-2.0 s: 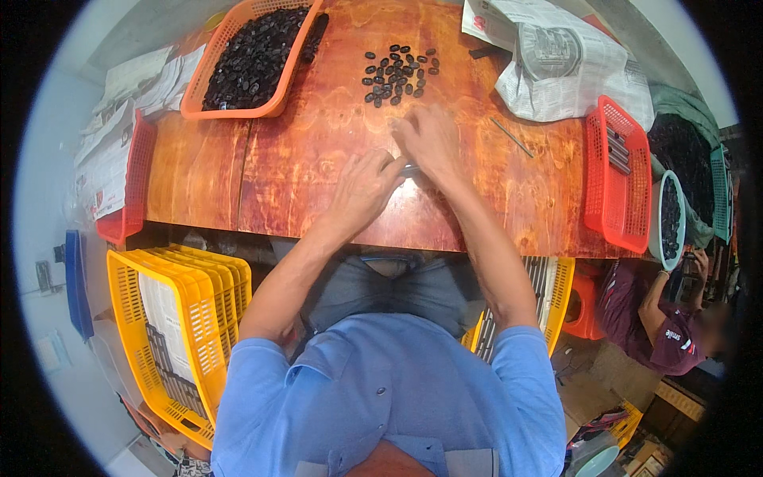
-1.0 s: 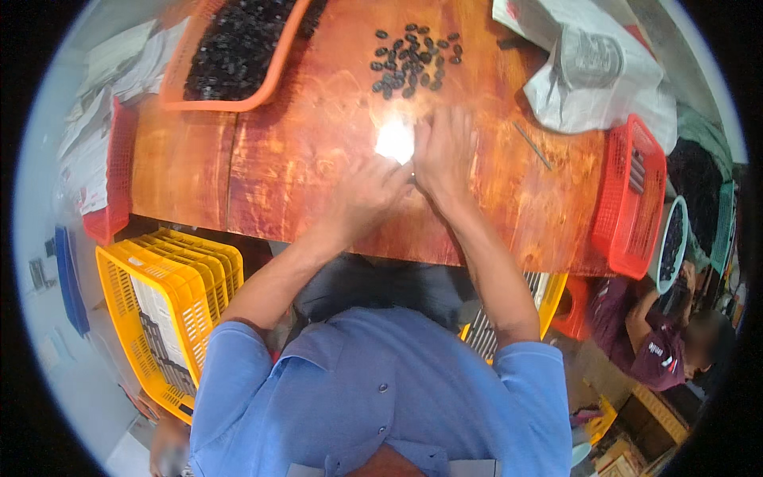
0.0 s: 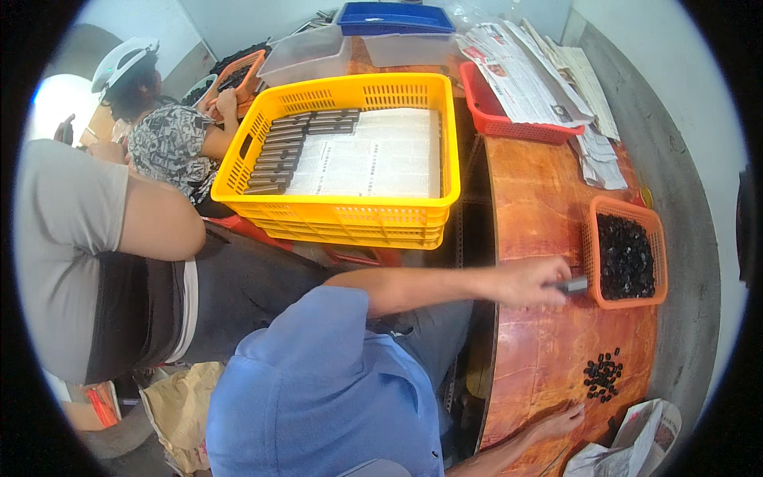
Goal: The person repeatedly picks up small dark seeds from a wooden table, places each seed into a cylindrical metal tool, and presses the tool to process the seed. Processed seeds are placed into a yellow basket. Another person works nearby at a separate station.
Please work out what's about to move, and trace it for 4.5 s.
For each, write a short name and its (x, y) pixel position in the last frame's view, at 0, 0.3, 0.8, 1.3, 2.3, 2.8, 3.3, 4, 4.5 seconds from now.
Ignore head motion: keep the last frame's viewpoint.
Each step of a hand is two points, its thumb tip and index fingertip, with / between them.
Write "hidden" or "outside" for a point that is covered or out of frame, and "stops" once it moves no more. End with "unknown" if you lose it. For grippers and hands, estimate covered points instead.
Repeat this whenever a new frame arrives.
dark metal tube: (568, 286) (480, 110) (349, 119) (334, 138) (331, 138) (332, 137) hidden hidden hidden
left hand: (561, 300)/(563, 285) (484, 131)/(482, 104) (346, 130)/(350, 117) (324, 139)/(328, 133) (321, 142)/(323, 134) (317, 139)/(324, 130) (367, 140)/(363, 122) (353, 120)/(339, 108) unknown

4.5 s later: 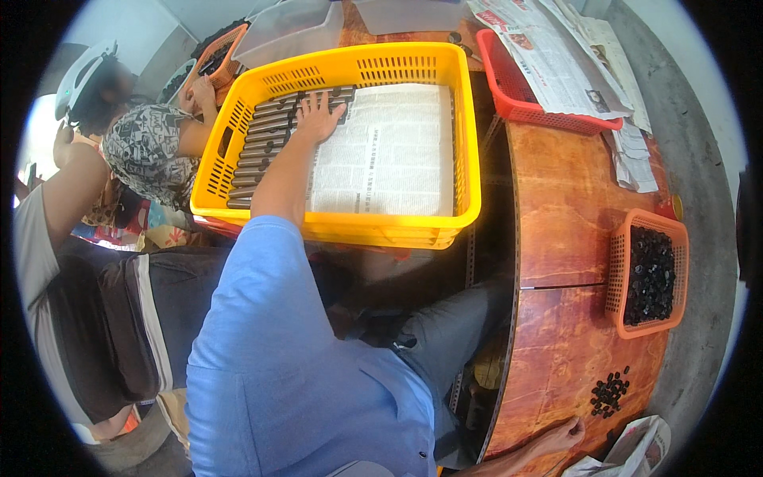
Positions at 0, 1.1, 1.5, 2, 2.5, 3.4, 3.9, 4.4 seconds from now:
right hand: (580, 418)/(580, 420) (572, 409)/(571, 411) (578, 402)/(577, 403) (584, 402)/(583, 400) stops

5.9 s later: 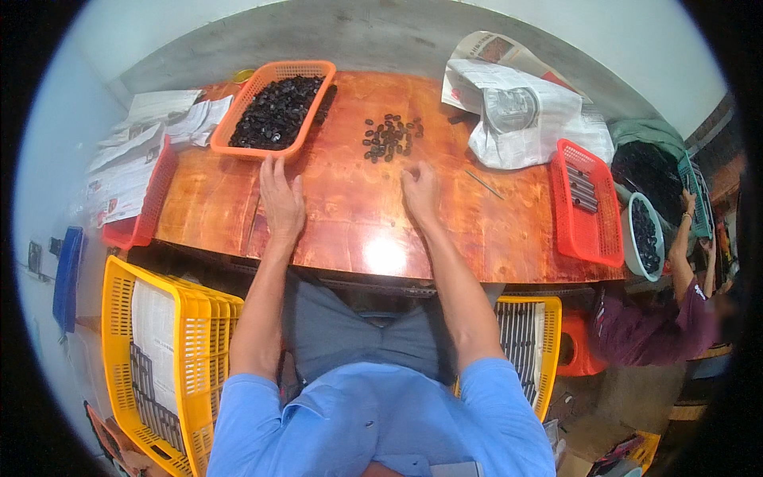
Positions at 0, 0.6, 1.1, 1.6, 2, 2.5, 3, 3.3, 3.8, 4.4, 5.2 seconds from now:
dark metal tube: (584, 205) (584, 205) (584, 205) (584, 205) (584, 205) (584, 205) (584, 205) (575, 199) (579, 206) (398, 184) (381, 179)
left hand: (297, 179)/(279, 156) (297, 178)/(279, 156) (294, 176)/(278, 157) (291, 176)/(276, 156) (293, 181)/(282, 158) (293, 186)/(285, 163) (296, 193)/(290, 170) (301, 194)/(295, 170) (307, 197)/(298, 174) (403, 188)/(408, 180) (380, 175)/(390, 163)
right hand: (406, 172)/(408, 172) (406, 172)/(409, 172) (404, 171)/(407, 170) (400, 171)/(404, 171) (397, 172)/(399, 171) (392, 176)/(394, 176) (486, 161)/(488, 157) (583, 188)/(584, 185) (582, 217)/(584, 211) (396, 198)/(406, 173) (412, 164)/(412, 158)

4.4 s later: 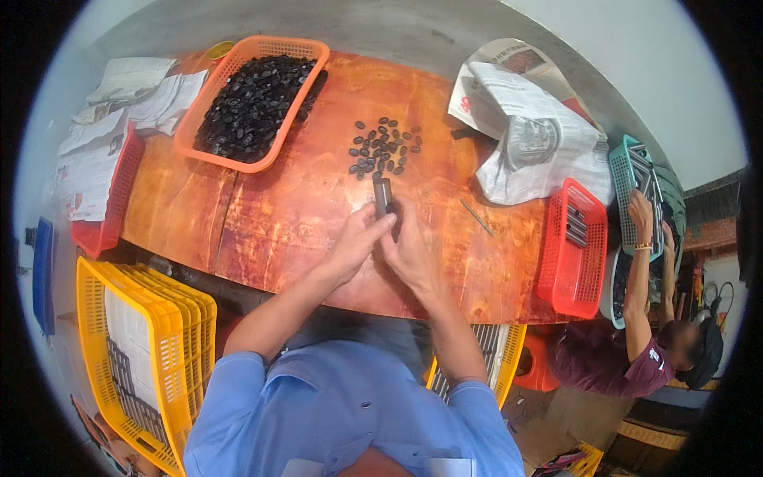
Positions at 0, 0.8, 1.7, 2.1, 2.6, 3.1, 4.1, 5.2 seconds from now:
dark metal tube: (385, 209) (365, 195) (376, 210) (377, 214) (368, 205) (371, 205) (369, 214) (379, 262)
small black oval piece: hidden hidden hidden (402, 189) (405, 191) (401, 187) (377, 191) hidden
left hand: (390, 218)/(397, 203) (366, 194)/(378, 176) (374, 222)/(393, 196) (377, 224)/(396, 198) (367, 191)/(385, 180) (368, 192)/(383, 180) (374, 192)/(386, 187) (393, 235)/(398, 249)
right hand: (381, 227)/(396, 198) (403, 179)/(404, 172) (407, 180)/(409, 176) (405, 194)/(407, 183) (406, 198)/(410, 187) (404, 195)/(406, 181) (382, 207)/(380, 190) (401, 229)/(398, 218)

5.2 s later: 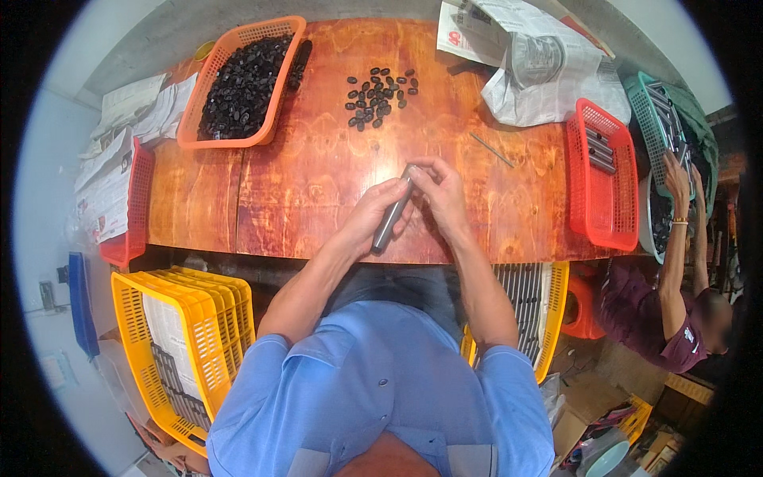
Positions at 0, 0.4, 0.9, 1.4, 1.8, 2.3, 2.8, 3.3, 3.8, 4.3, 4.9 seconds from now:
dark metal tube: (393, 210) (398, 206) (388, 182) (386, 187) (389, 189) (391, 190) (394, 194) (394, 185) (392, 188) (362, 173) (360, 175)
left hand: (402, 180)/(412, 194) (404, 191)/(413, 196) (389, 194)/(393, 169) (394, 197)/(396, 174) (396, 201)/(398, 178) (395, 201)/(394, 184) (395, 205)/(396, 186) (393, 197)/(394, 178) (392, 198)/(393, 180) (355, 150)/(375, 154) (350, 159)/(369, 157)
right hand: (411, 171)/(407, 163) (420, 171)/(414, 160) (414, 173)/(412, 163) (417, 185)/(413, 176) (416, 187)/(415, 179) (397, 148)/(406, 146) (403, 148)/(410, 150) (403, 142)/(408, 143) (401, 144)/(409, 144) (412, 136)/(414, 145) (390, 197)/(388, 184)

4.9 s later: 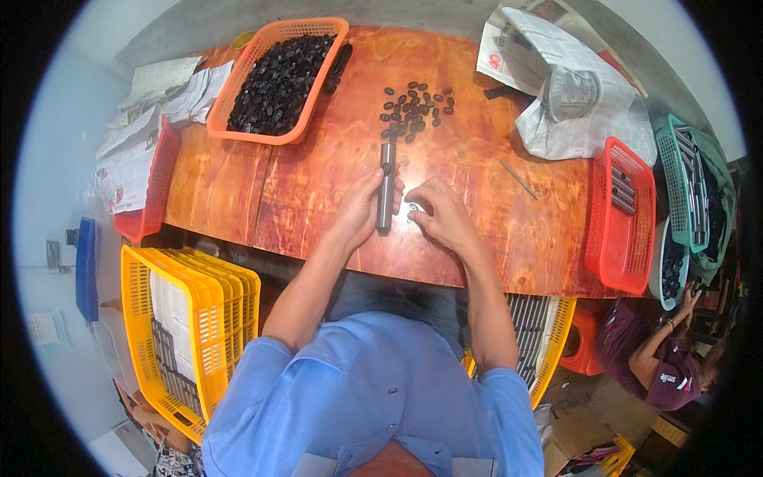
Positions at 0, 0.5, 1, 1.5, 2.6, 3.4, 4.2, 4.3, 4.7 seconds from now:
dark metal tube: (386, 187) (392, 191) (393, 190) (394, 191) (399, 192) (403, 195) (405, 198) (403, 199) (398, 210)
small black oval piece: (412, 207) (420, 201) (427, 194) (434, 187) (435, 184) (434, 185) (408, 178) (406, 180) hidden
left hand: (378, 171)/(397, 171) (388, 176)/(403, 173) (389, 179)/(403, 168) (390, 181)/(404, 170) (394, 183)/(406, 168) (398, 186)/(407, 170) (405, 191)/(414, 168) (403, 188)/(414, 170) (407, 183)/(416, 201)
right hand: (413, 213)/(413, 200) (429, 188)/(426, 183) (434, 194)/(434, 182) (438, 194)/(437, 179) (439, 189)/(441, 177) (437, 188)/(441, 177) (415, 188)/(412, 174) (416, 191)/(412, 177) (424, 184)/(426, 172)

